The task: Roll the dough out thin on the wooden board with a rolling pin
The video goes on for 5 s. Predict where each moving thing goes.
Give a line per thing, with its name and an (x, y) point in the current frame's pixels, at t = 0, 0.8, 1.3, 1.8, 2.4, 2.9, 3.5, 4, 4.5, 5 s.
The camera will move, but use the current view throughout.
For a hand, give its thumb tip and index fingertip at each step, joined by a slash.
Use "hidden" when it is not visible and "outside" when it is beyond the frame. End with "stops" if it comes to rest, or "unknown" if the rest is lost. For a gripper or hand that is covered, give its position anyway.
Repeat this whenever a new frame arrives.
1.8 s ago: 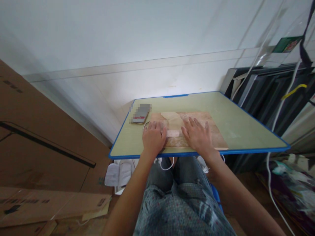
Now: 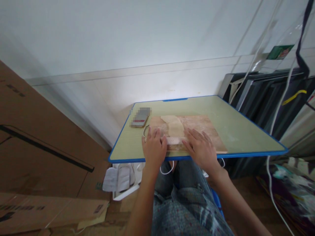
wooden rolling pin: (175, 140) (176, 139) (175, 134) (179, 143) (179, 133) (180, 136) (176, 134) stops
left hand: (163, 136)/(161, 130) (166, 134)/(164, 131) (166, 126)/(163, 130) (168, 140)/(164, 134) (164, 124)/(164, 126) (166, 129)/(165, 134) (165, 126)/(166, 130) (166, 127)/(166, 130) (167, 129)/(168, 132) (164, 126)/(167, 132)
right hand: (183, 141)/(184, 132) (185, 135)/(183, 128) (182, 127)/(182, 122) (188, 142)/(188, 136) (192, 120)/(190, 121) (195, 123)/(194, 126) (184, 123)/(186, 123) (184, 125)/(187, 124) (185, 125)/(186, 126) (184, 125)/(186, 127)

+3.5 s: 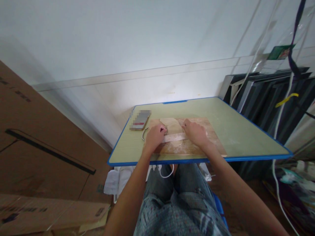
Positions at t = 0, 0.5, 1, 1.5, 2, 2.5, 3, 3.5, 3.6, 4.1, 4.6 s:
wooden rolling pin: (175, 137) (175, 137) (175, 138) (175, 137) (174, 138) (176, 127) (176, 130) (177, 133) (178, 132) (178, 128) (177, 133)
left hand: (164, 129)/(165, 132) (165, 130)/(165, 132) (166, 131)/(167, 134) (163, 129)/(166, 135) (166, 132)/(165, 135) (168, 121)/(162, 128) (167, 126)/(162, 131) (170, 131)/(165, 133) (170, 129)/(165, 131) (168, 126)/(166, 127) (171, 130)/(165, 131)
right hand: (183, 126)/(185, 125) (183, 127)/(186, 127) (183, 128)/(185, 128) (183, 128)/(185, 129) (181, 129)/(185, 133) (182, 119)/(186, 124) (183, 123)/(188, 127) (184, 130)/(187, 129) (184, 128)/(186, 126) (181, 122)/(183, 123) (183, 129)/(185, 128)

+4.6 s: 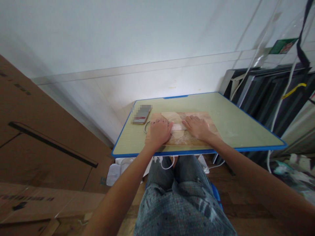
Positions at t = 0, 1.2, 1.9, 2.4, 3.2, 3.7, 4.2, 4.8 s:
wooden rolling pin: (178, 127) (176, 124) (178, 133) (179, 136) (177, 128) (178, 130) (180, 133) (178, 130)
left hand: (172, 123)/(166, 125) (172, 124)/(166, 123) (175, 136)/(168, 135) (170, 140)/(167, 137) (167, 133)/(162, 132) (167, 136)/(163, 135) (169, 139)/(165, 137) (169, 134)/(164, 132)
right hand: (184, 122)/(185, 122) (181, 122)/(182, 119) (181, 132)/(187, 130) (188, 137)/(188, 135) (187, 130)/(191, 130) (186, 131)/(190, 132) (187, 131)/(187, 133) (186, 132)/(190, 132)

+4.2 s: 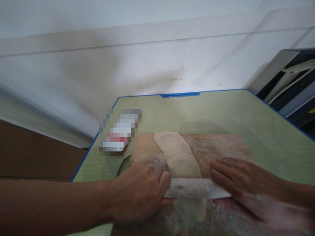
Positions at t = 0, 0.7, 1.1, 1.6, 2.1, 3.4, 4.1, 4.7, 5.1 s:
wooden rolling pin: (193, 188) (191, 182) (189, 182) (190, 186) (190, 187) (193, 184) (190, 181) (190, 198) (190, 214)
left hand: (171, 203)/(162, 188) (172, 197)/(162, 181) (172, 195)/(161, 182) (174, 195)/(161, 183) (173, 195)/(161, 181) (162, 173)/(152, 173) (160, 171)/(150, 174) (155, 186)/(154, 190) (154, 217)/(156, 207)
right hand: (214, 199)/(209, 187) (211, 194)/(213, 184) (208, 200)/(212, 188) (207, 204)/(213, 197) (203, 200)/(211, 188) (223, 173)/(222, 176) (217, 168)/(218, 174) (222, 184)/(218, 188) (229, 204)/(222, 206)

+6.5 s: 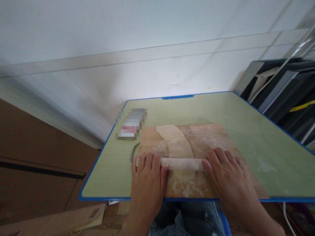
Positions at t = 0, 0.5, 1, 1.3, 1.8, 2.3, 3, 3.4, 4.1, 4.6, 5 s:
wooden rolling pin: (183, 164) (186, 180) (184, 158) (181, 156) (183, 166) (184, 175) (184, 177) (184, 155) (184, 165) (185, 172) (185, 180)
left hand: (162, 164)/(161, 162) (169, 193)/(161, 173) (162, 164)/(160, 159) (164, 161)/(158, 155) (174, 178)/(161, 159) (176, 195)/(162, 168) (159, 177)/(163, 169) (169, 159)/(164, 152) (181, 184)/(166, 157) (181, 198)/(165, 161) (175, 200)/(163, 168)
right hand: (205, 163)/(206, 165) (205, 188)/(208, 173) (200, 162)/(204, 159) (193, 162)/(202, 158) (195, 177)/(203, 162) (198, 186)/(203, 170) (201, 179)/(199, 170) (197, 156)/(200, 153) (198, 177)/(200, 160) (199, 186)/(198, 167) (205, 192)/(198, 174)

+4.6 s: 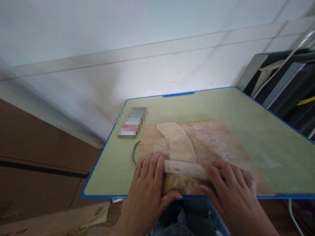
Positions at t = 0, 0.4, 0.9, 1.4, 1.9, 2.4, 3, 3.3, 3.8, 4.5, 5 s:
wooden rolling pin: (187, 169) (187, 178) (189, 159) (190, 158) (191, 163) (190, 167) (191, 171) (191, 173) (191, 174) (189, 177) (180, 154)
left hand: (183, 195)/(166, 159) (176, 197)/(164, 166) (174, 156)/(166, 154) (176, 132)/(168, 142) (172, 136)/(166, 149) (170, 141)/(165, 152) (168, 146)/(165, 156) (169, 148)/(166, 157) (168, 153)/(165, 161) (164, 161)/(163, 169) (160, 152)/(160, 160)
right hand: (202, 184)/(200, 164) (207, 190)/(200, 171) (211, 170)/(204, 160) (208, 165)/(216, 165) (216, 165)/(220, 173) (217, 170)/(222, 180) (218, 175)/(222, 184) (218, 175)/(221, 186) (217, 180)/(221, 187) (212, 170)/(216, 178) (190, 136)/(198, 143)

